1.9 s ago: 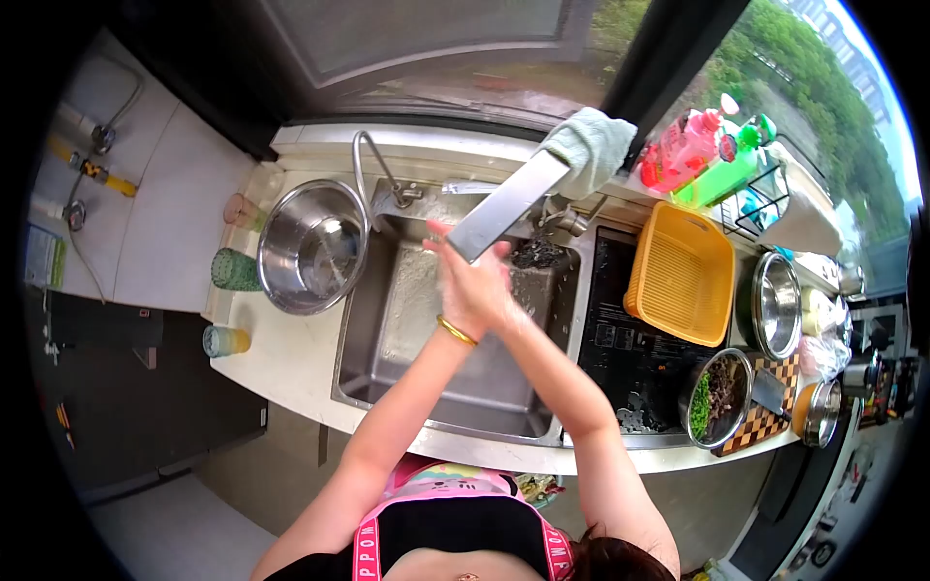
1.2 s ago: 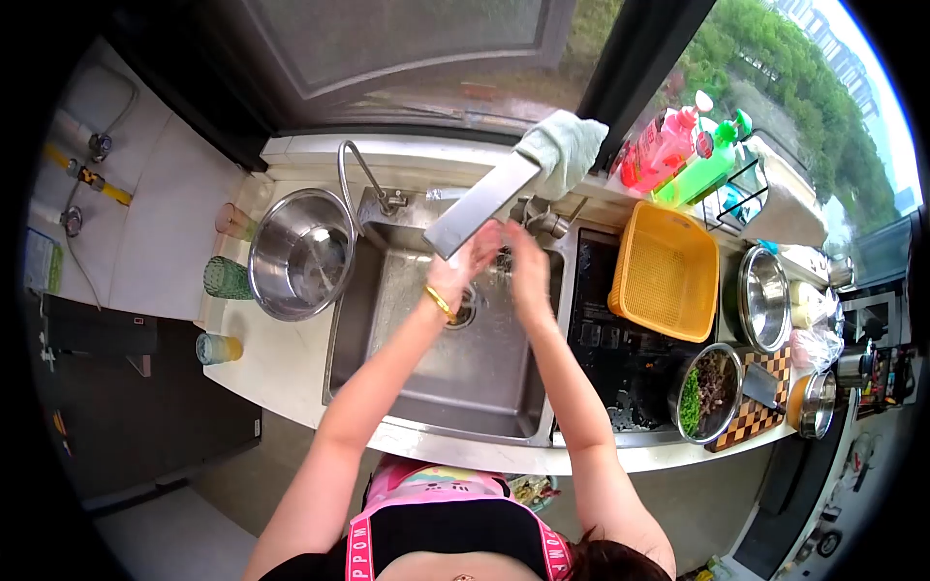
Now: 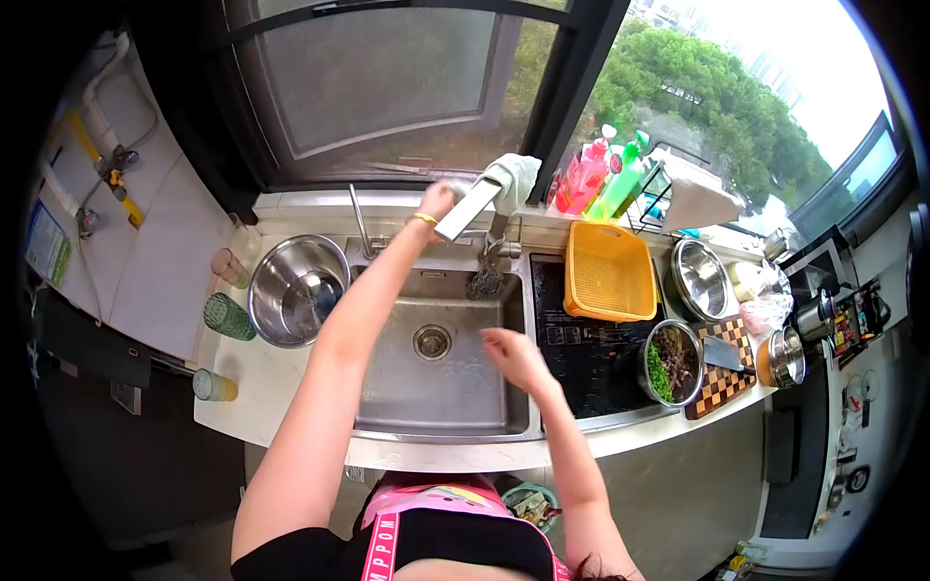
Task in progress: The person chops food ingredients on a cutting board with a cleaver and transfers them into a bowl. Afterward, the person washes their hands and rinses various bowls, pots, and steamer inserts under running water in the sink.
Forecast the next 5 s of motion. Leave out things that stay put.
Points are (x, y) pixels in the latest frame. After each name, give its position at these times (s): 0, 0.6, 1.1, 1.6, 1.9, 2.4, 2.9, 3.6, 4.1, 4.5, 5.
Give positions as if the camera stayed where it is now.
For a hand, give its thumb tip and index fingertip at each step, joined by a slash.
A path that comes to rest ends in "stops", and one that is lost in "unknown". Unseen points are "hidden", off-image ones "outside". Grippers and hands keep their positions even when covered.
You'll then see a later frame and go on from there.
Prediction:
pale green towel: (509, 180) (508, 313) (529, 182) (487, 218) stops
left hand: (461, 191)/(466, 180) (512, 308)/(540, 306) (473, 141)/(474, 127) (399, 401)/(411, 385) (450, 536)/(448, 529) outside outside (730, 538)/(727, 535) (768, 461)/(763, 459) (785, 417)/(782, 418) (751, 476)/(747, 478)
right hand: (489, 347)/(486, 334) (550, 318)/(532, 301) (541, 197)/(547, 197) (451, 413)/(442, 405) (454, 558)/(454, 547) outside outside (740, 567)/(739, 566) (771, 531)/(770, 531) (766, 536)/(763, 535) (819, 457)/(817, 456)

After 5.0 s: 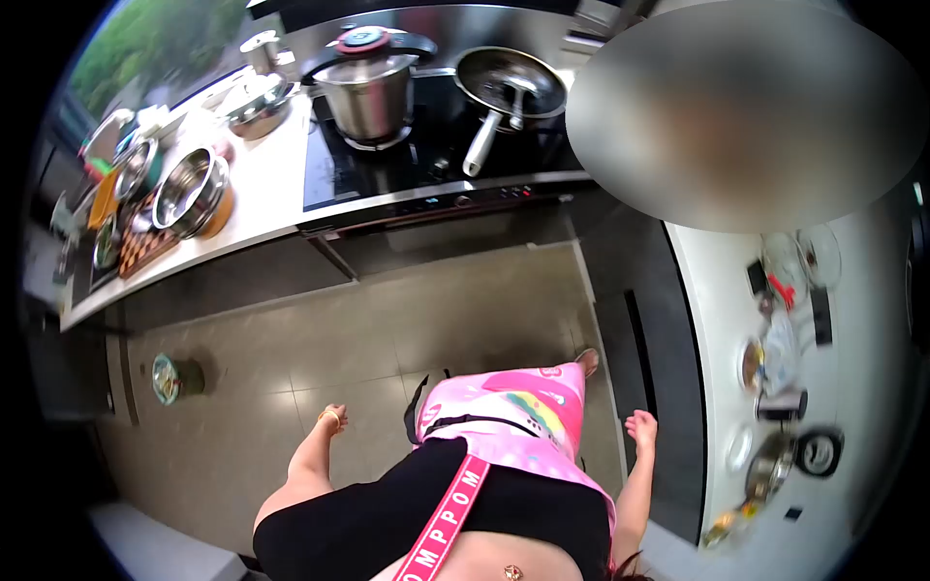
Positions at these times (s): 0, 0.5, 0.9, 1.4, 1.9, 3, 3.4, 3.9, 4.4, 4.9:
perforated steel steamer insert: (190, 190) (190, 190) (190, 190) (190, 190) (190, 190) (190, 199) (193, 196) (233, 198) (239, 195) (240, 186)
orange bowl with steel interior: (217, 212) (217, 212) (217, 212) hidden hidden (220, 258) hidden hidden hidden hidden
left hand: (344, 406)/(345, 409) (383, 281)/(382, 281) (305, 352)/(306, 355) (198, 266)/(204, 268) (169, 245)/(174, 246) (197, 248)/(203, 248) (198, 248)/(201, 247) (229, 256)/(233, 248) (234, 252)/(238, 247) (235, 246)/(240, 242)
right hand: (633, 415)/(632, 412) (527, 245)/(539, 240) (506, 201)/(511, 202) (549, 209)/(544, 209) (280, 217)/(281, 219) (159, 182)/(160, 182) (284, 169)/(285, 167) (508, 212)/(535, 210) stops

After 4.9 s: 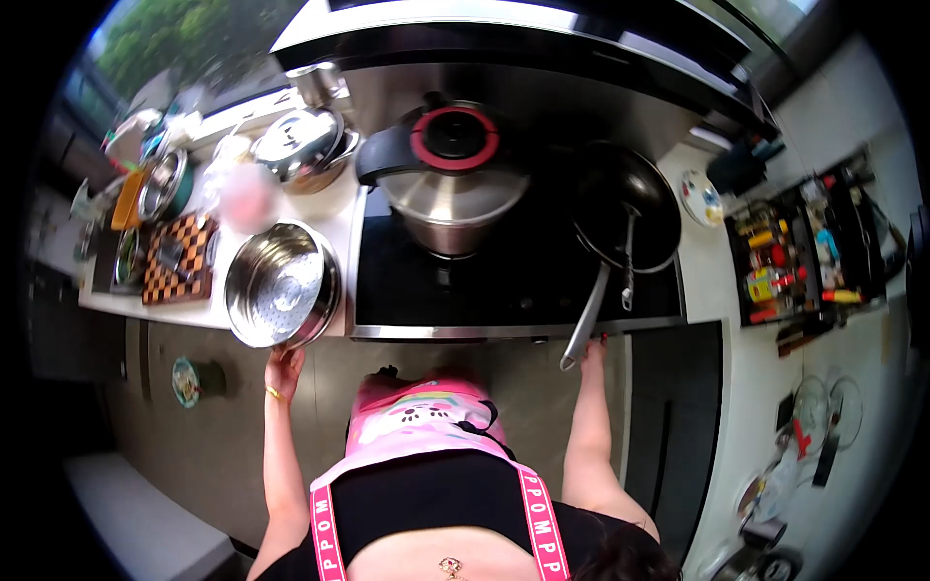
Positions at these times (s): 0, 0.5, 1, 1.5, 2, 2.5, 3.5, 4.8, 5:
perforated steel steamer insert: (280, 285) (277, 314) (187, 399) (108, 394) (93, 426) (71, 374) (85, 262) (100, 245) (98, 243)
orange bowl with steel interior: hidden (316, 364) (189, 420) (130, 445) (116, 456) (90, 382) (78, 248) (101, 267) (101, 267)
metal faucet handle: hidden hidden hidden hidden hidden hidden (83, 224) (114, 201) (107, 205)
left hand: (277, 346)/(282, 343) (286, 374)/(287, 364) (218, 448)/(216, 438) (146, 462)/(146, 456) (122, 450)/(123, 447) (92, 400)/(94, 398) (82, 251)/(82, 250) (100, 270)/(104, 265) (98, 266)/(101, 262)
right hand: (585, 343)/(599, 334) (334, 310)/(347, 301) (204, 376)/(202, 369) (105, 385)/(104, 384) (94, 411)/(96, 409) (78, 373)/(80, 370) (89, 272)/(86, 272) (125, 200)/(125, 193) (115, 212)/(118, 208)

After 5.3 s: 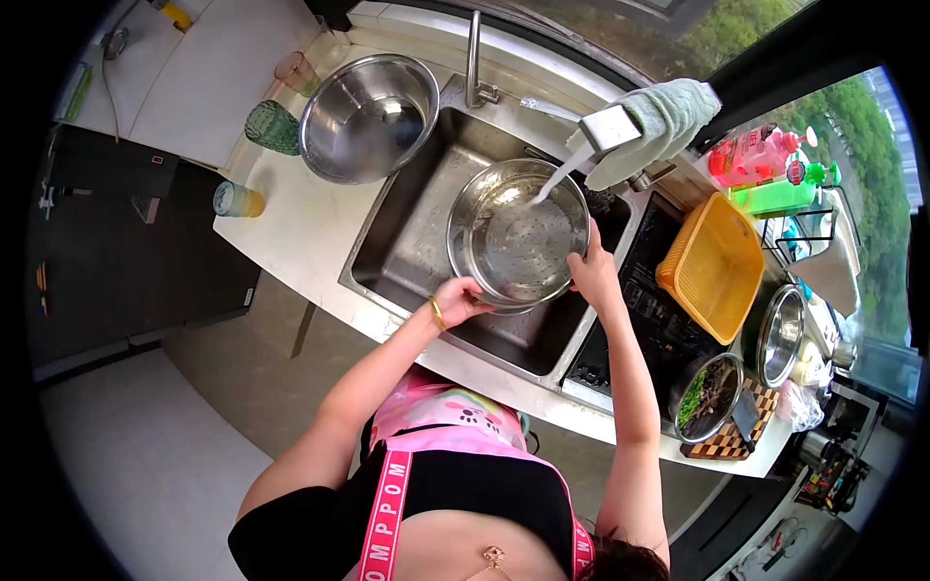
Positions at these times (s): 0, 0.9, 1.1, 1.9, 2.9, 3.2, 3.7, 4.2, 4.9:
perforated steel steamer insert: (519, 232) (507, 237) (541, 235) (549, 199) (535, 199) (533, 210) (538, 189) (515, 230) (514, 253)
left hand: (477, 288)/(494, 283) (456, 278)/(449, 246) (479, 268)/(481, 210) (539, 252)/(552, 214) (514, 219)/(513, 188) (509, 148)/(514, 146) (487, 235)/(464, 185) (461, 241)/(465, 232) (376, 169)/(387, 168)
right hand: (568, 256)/(586, 224) (552, 270)/(577, 248) (545, 220)/(535, 216) (588, 196)/(560, 180) (584, 204)/(558, 198) (554, 214)/(537, 220) (510, 168)/(488, 173) (565, 256)/(591, 232) (561, 285)/(584, 269)

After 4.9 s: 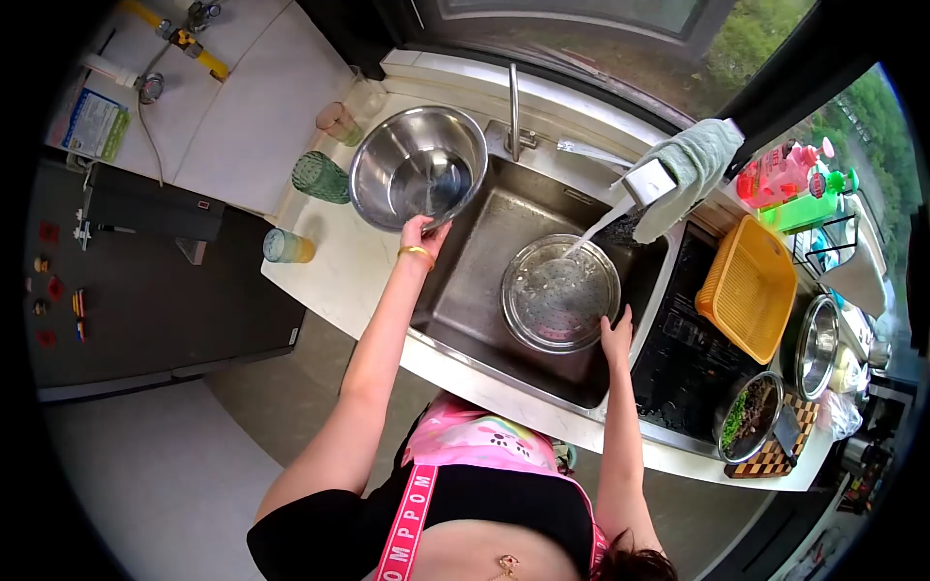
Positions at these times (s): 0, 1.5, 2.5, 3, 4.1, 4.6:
large steel mixing bowl: (418, 168) (560, 285) (582, 289) (578, 340) (608, 344) (843, 389)
perforated steel steamer insert: (561, 292) hidden (550, 321) stops
steel colander bowl: (818, 347) (818, 347) (818, 347) (818, 347) (823, 353) (852, 398)
left hand: (425, 217)/(436, 216) (508, 332)/(512, 323) (564, 196)/(585, 202) (513, 271)/(533, 281) (584, 400)/(556, 345) (809, 441)/(822, 435)
right hand: (607, 320)/(627, 303) (593, 344)/(605, 331) (618, 321)/(603, 314) (632, 406)/(620, 381) (797, 360)/(799, 359) (834, 424)/(838, 416)

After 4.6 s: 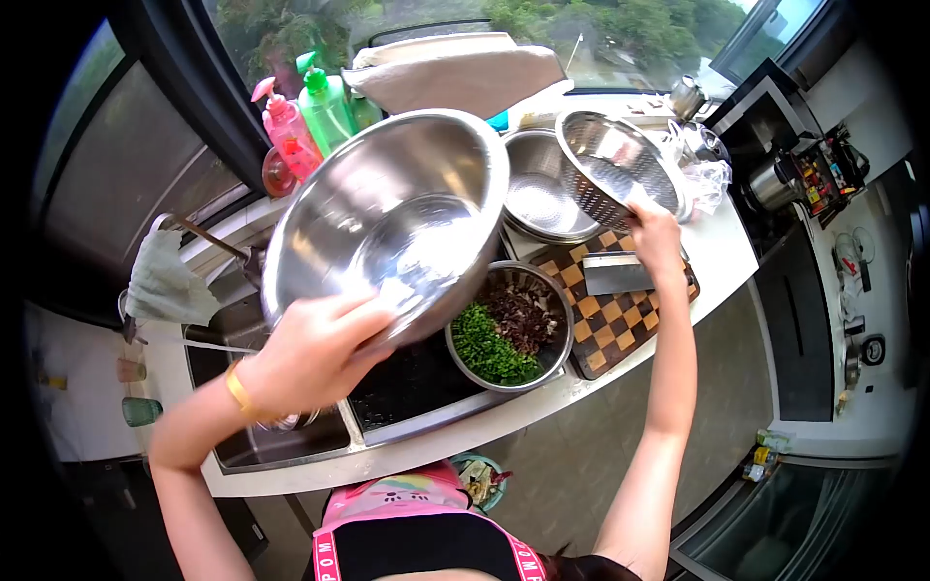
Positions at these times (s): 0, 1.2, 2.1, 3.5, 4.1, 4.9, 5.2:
large steel mixing bowl: (389, 232) (516, 194) stops
perforated steel steamer insert: (288, 417) (288, 417) (208, 391) (198, 409) (274, 354) (297, 264) (297, 264)
orange bowl with steel interior: hidden hidden (300, 416) hidden (280, 383) (257, 366) (225, 360)
steel colander bowl: (618, 170) (531, 174) (477, 198) stops
left hand: (379, 351)/(381, 327) (301, 372)/(303, 365) (240, 415)/(239, 414) (237, 380)/(247, 367) (289, 406)/(289, 394) (248, 353)/(247, 354) (218, 341)/(221, 337)
right hand: (631, 219)/(627, 205) (554, 213)/(552, 208) (302, 390)/(305, 377) (245, 429)/(217, 422) (367, 376)/(379, 337) (326, 356)/(330, 346) (250, 373)/(250, 352)

